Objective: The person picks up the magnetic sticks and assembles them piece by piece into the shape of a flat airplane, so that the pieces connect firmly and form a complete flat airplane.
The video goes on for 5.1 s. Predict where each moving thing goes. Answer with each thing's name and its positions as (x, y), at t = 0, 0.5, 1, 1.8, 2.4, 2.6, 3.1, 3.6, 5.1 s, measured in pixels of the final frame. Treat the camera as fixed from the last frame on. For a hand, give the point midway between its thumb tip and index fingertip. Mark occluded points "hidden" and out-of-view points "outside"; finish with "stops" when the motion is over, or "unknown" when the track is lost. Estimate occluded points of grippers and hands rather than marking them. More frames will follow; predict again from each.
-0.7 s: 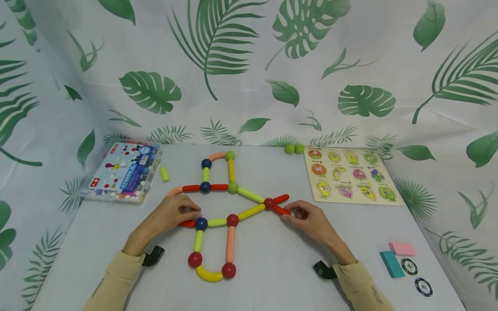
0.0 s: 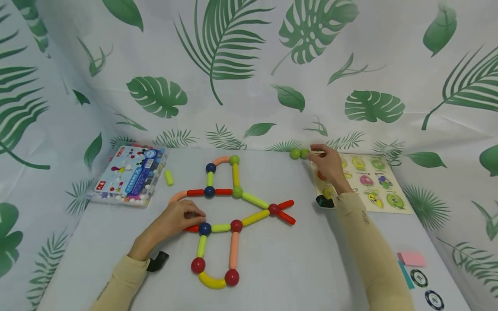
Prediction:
green magnetic ball: (305, 154) (305, 153) (305, 156) (299, 201) stops
green magnetic ball: (295, 154) (295, 154) (295, 154) (295, 154) (295, 154) (295, 154) (297, 155) (316, 180) (299, 226)
left hand: (214, 219) (214, 219) (214, 219) (213, 218) (213, 218) (213, 217) (212, 217) (212, 218) (181, 180)
right hand: (317, 152) (314, 153) (314, 158) (308, 201) (311, 184) (314, 162) (304, 154) (322, 179) (308, 226)

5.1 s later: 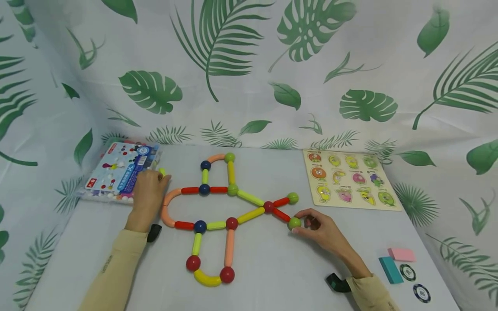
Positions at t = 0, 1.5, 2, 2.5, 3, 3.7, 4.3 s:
short lime magnetic stick: (163, 173) (263, 236) (261, 240) (260, 240) (290, 216) (296, 209) (294, 211)
left hand: (176, 178) (269, 237) (253, 213) (214, 204) (214, 205) (214, 207) (217, 212)
right hand: (303, 223) (318, 218) (299, 226) (265, 240) (295, 216) (306, 209) (303, 207)

